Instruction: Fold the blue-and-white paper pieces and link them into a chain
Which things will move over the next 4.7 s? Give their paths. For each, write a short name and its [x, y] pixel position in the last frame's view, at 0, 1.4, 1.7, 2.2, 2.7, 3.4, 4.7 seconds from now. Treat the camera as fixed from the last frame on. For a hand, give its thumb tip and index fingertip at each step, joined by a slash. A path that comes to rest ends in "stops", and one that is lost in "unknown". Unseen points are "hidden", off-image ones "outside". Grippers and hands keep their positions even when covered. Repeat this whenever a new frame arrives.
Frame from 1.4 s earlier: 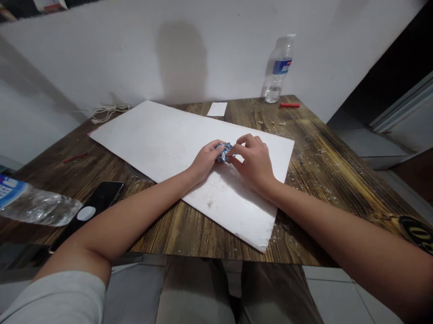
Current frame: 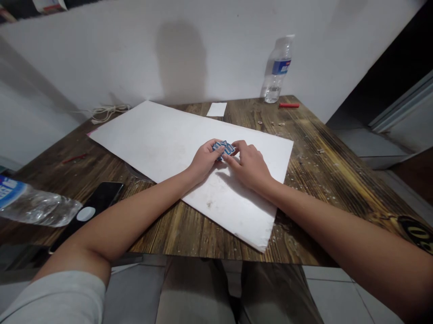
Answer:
right hand: [224, 156]/[230, 150] [223, 164]/[229, 159] stops

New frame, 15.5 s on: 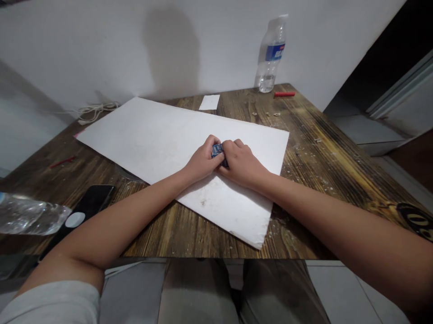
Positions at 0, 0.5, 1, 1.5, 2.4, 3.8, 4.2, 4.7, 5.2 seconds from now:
blue-and-white folded paper chain: [218, 151] [218, 151] [218, 151] [217, 151] [218, 150] [219, 150] [219, 150] [216, 147] [211, 144]
left hand: [223, 155]/[219, 149] [223, 155]/[219, 149] [222, 155]/[219, 149] [222, 154]/[219, 149] [222, 154]/[219, 150] [224, 158]/[221, 150] [223, 158]/[221, 151] [222, 151]/[218, 145] [219, 145]/[211, 140]
right hand: [219, 164]/[221, 156] [219, 164]/[221, 156] [219, 164]/[220, 156] [219, 165]/[220, 156] [220, 163]/[221, 157] [222, 161]/[224, 154] [222, 162]/[222, 153] [217, 161]/[221, 143] [221, 152]/[222, 148]

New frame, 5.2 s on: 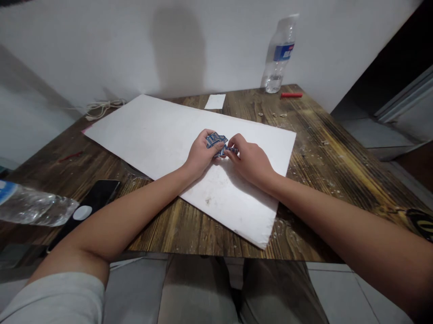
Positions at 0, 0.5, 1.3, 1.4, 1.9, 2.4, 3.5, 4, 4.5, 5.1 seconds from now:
short blue-and-white folded paper piece: hidden hidden [230, 147] [229, 149] [222, 157] [215, 173] [218, 173] stops
left hand: [225, 144]/[217, 138] [229, 145]/[223, 142] [226, 141]/[220, 141] [226, 140]/[220, 140] [224, 139]/[218, 138] [223, 140]/[218, 138] [228, 143]/[222, 144] [230, 144]/[224, 145] stops
right hand: [227, 151]/[228, 147] [230, 151]/[230, 150] [227, 149]/[229, 148] [228, 148]/[230, 148] [226, 154]/[229, 156] [219, 168]/[216, 171] [223, 155]/[226, 152] stops

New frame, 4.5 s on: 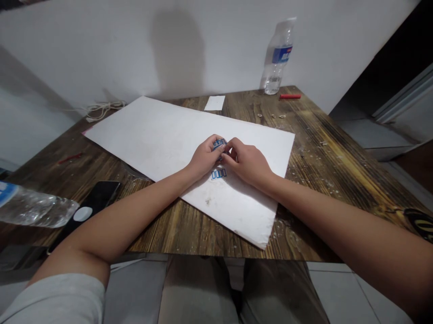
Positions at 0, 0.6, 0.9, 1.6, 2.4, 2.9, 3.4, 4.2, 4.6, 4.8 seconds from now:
left hand: [229, 145]/[225, 147] [228, 147]/[226, 147] [227, 148]/[227, 147] [225, 151]/[228, 148] stops

